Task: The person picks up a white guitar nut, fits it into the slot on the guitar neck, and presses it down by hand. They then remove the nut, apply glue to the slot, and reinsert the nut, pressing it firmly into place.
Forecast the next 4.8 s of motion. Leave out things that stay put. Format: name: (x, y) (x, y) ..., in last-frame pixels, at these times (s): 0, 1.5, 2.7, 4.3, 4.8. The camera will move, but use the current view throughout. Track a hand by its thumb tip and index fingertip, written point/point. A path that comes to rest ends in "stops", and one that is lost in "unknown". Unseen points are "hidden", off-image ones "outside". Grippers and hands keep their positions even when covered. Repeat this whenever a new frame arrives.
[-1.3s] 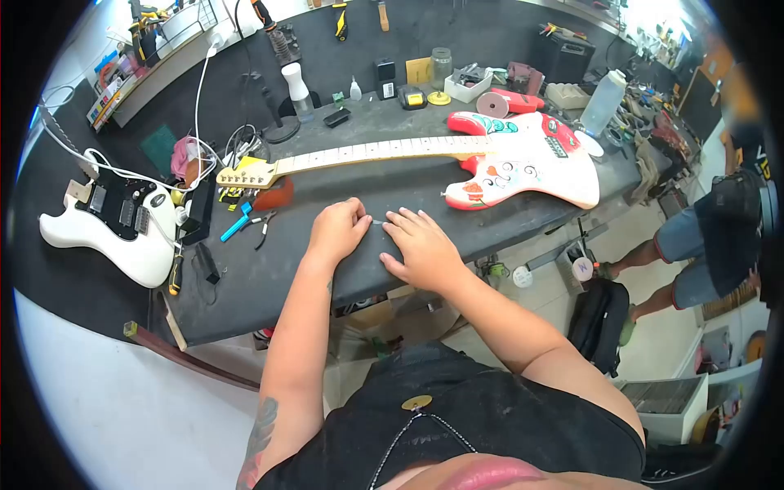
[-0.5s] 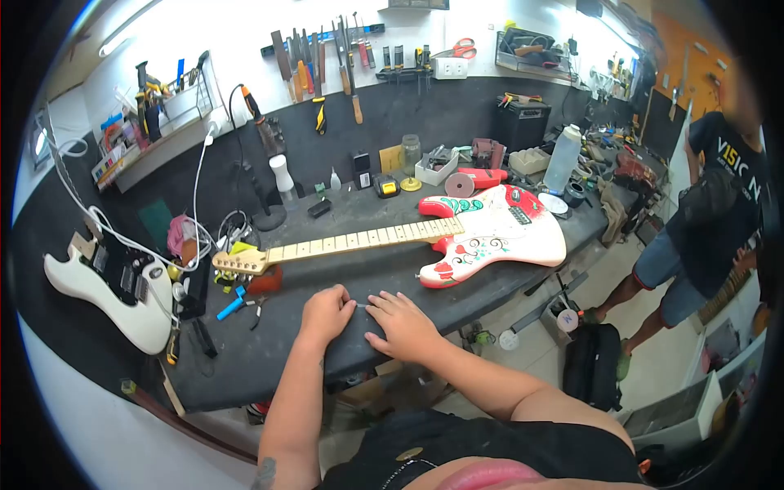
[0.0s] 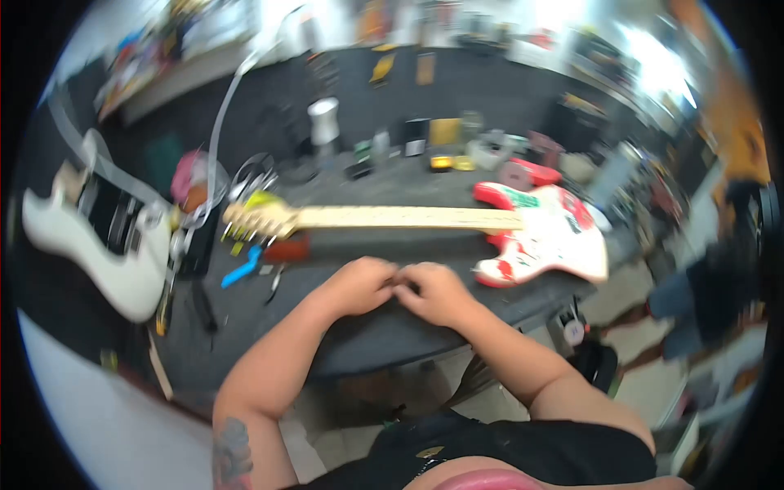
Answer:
red and white painted electric guitar: (496, 220) (496, 220) (496, 220) hidden (542, 210)
left hand: (393, 291)/(393, 283) (415, 304)/(429, 270) (437, 351)/(440, 308) unknown
right hand: (400, 291)/(401, 283) (473, 334)/(490, 300) (472, 356)/(483, 320) unknown

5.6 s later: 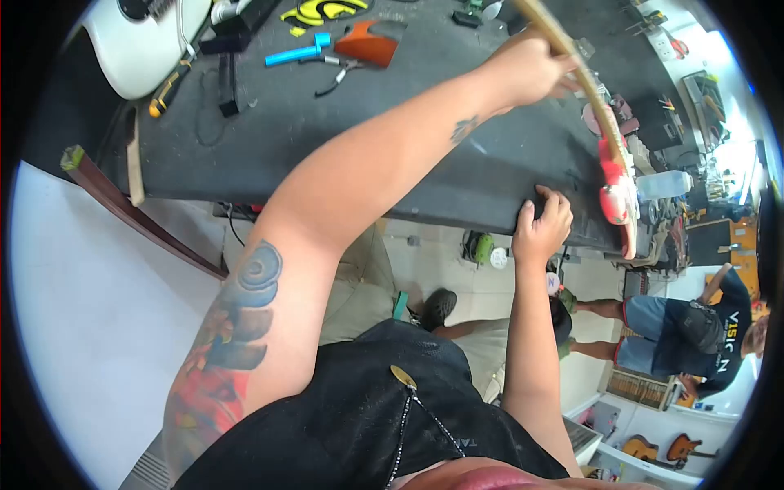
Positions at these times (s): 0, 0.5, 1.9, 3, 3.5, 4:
red and white painted electric guitar: (611, 137) (588, 142) stops
white guitar nut: hidden hidden hidden hidden (516, 98) (435, 16)
left hand: (578, 72)/(576, 63) (499, 62)/(511, 65) (383, 248)/(373, 230) (479, 257)/(452, 251) (504, 101)/(487, 91) (430, 24)/(435, 32)
right hand: (529, 204)/(541, 188) (526, 206)/(539, 189) (548, 201)/(538, 191) unknown

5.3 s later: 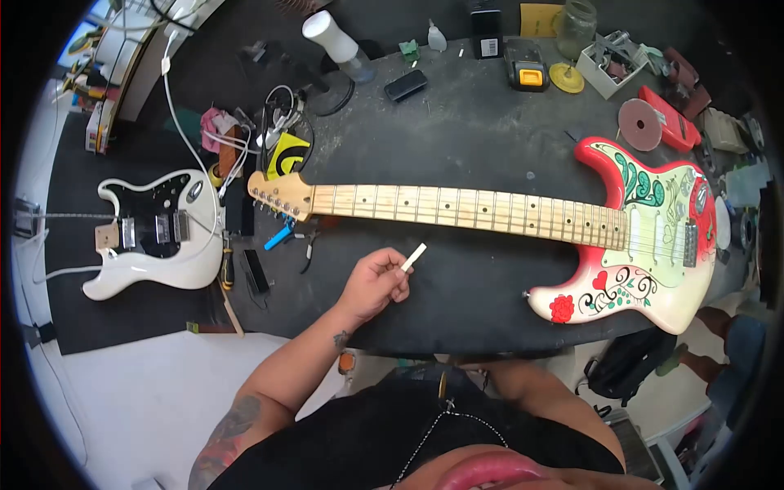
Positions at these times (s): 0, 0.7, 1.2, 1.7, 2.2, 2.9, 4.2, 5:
white guitar nut: (414, 256) (429, 258) (423, 348) (390, 327) (350, 284) (299, 225) (280, 206) (284, 206)
left hand: (403, 269)/(407, 270) (416, 278)/(417, 275) (403, 352)/(402, 358) (384, 337)/(383, 330) (279, 226)/(273, 210) (301, 236)/(296, 222) (285, 229)/(279, 213) (278, 224)/(284, 215)
right hand: (471, 369)/(477, 351) (471, 306)/(473, 287) (455, 393)/(455, 387) (398, 330)/(391, 328) (327, 194)/(330, 183) (328, 199)/(333, 190) (318, 178)/(329, 167) (664, 232)/(667, 223)

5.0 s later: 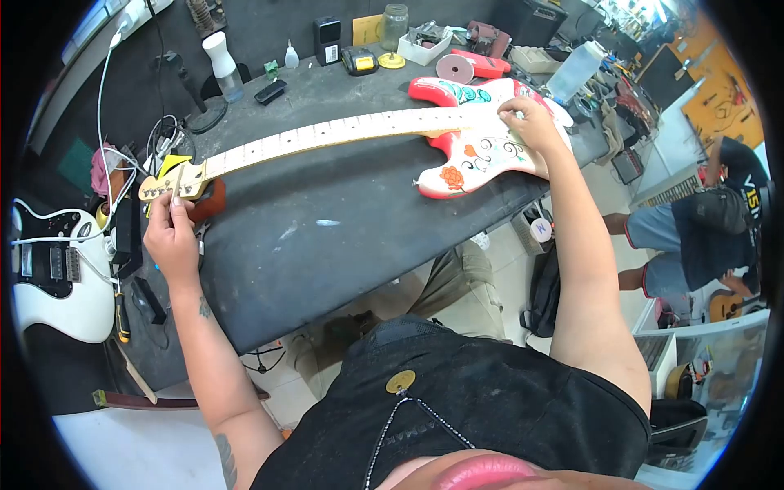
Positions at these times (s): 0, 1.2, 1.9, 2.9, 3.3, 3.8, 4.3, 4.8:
white guitar nut: (179, 181) (251, 224) stops
left hand: (174, 197)/(178, 194) (195, 166)/(197, 161) (191, 160)/(191, 157) (193, 161)/(190, 156) (192, 162)/(190, 156) (195, 163)/(194, 159) stops
right hand: (503, 114)/(503, 110) (338, 112)/(339, 104) (226, 148)/(228, 141) (203, 154)/(210, 147) (199, 157)/(209, 157) (219, 154)/(225, 150) (214, 152)/(223, 147) (213, 150)/(223, 147)

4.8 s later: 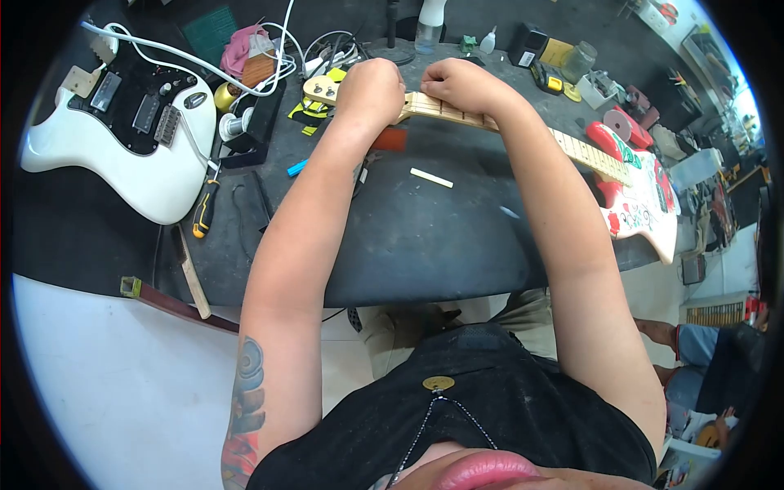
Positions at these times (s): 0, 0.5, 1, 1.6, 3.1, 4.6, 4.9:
white guitar nut: (431, 178) (431, 178) (431, 178) (431, 178) (416, 110) (419, 101) (420, 100)
left hand: (397, 85)/(394, 85) (396, 91)/(395, 86) (399, 114)/(401, 109) (392, 128)/(399, 113) (411, 128)/(408, 111) (419, 112)/(415, 100) (420, 112)/(418, 99)
right hand: (423, 88)/(428, 91) (427, 104)/(429, 93) (430, 106)/(438, 100) (432, 118)/(439, 98) (433, 122)/(437, 104) stops

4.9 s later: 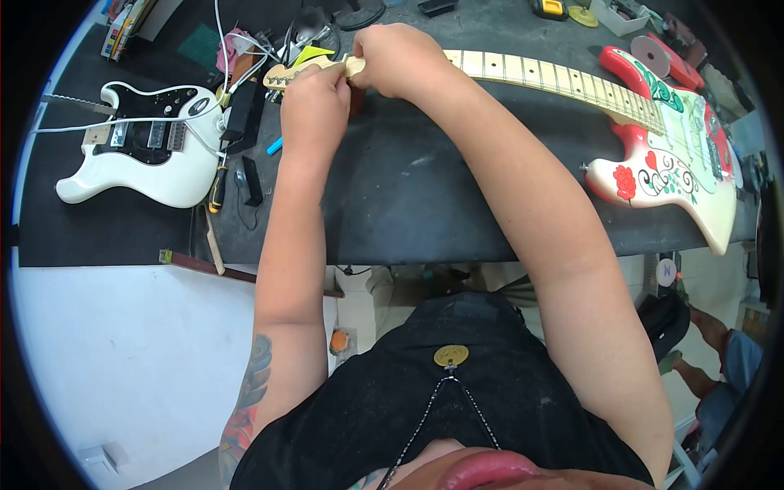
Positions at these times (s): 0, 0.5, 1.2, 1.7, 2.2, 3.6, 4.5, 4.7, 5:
white guitar nut: (344, 65) (323, 75) (331, 79) (339, 75) (344, 66) (343, 60) (340, 64) (339, 66) (370, 3)
left hand: (343, 78)/(343, 65) (323, 81)/(319, 70) (320, 82)/(322, 77) (336, 91)/(334, 80) (338, 83)/(337, 67) (338, 79)/(340, 66) (341, 85)/(339, 69) (340, 86)/(337, 68) (356, 29)/(368, 6)
right hand: (367, 82)/(369, 63) (365, 82)/(369, 62) (368, 77)/(371, 63) (365, 82)/(370, 59) (366, 84)/(371, 63) (361, 81)/(367, 57) (357, 84)/(365, 57) (358, 82)/(365, 57) (370, 66)/(374, 56)

